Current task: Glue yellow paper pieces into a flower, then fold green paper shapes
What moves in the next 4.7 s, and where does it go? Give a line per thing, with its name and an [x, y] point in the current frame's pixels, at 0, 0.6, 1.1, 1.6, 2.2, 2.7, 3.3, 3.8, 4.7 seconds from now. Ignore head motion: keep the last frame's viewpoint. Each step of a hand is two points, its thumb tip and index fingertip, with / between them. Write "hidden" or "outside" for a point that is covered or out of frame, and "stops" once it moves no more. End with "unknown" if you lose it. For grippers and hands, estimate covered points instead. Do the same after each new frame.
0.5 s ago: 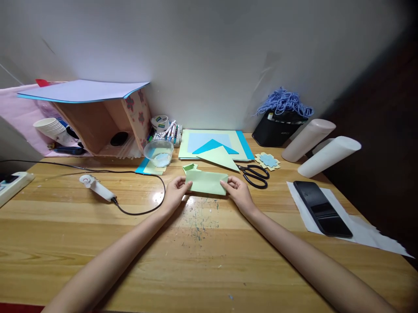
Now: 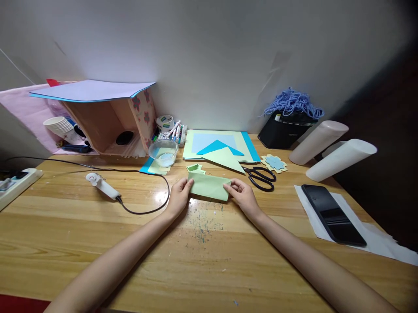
left hand: [193, 181]/[191, 190] [196, 183]/[195, 188] [189, 191]/[199, 187] [190, 191]/[199, 189] [199, 194]/[206, 192] [198, 191]/[203, 187] [197, 185]/[197, 184] stops
right hand: [225, 186]/[226, 188] [225, 187]/[227, 188] [235, 191]/[229, 188] [237, 191]/[230, 187] [237, 188]/[233, 183] [233, 184]/[231, 181] [231, 182]/[231, 180] [227, 185]/[227, 185] [228, 184]/[227, 184]

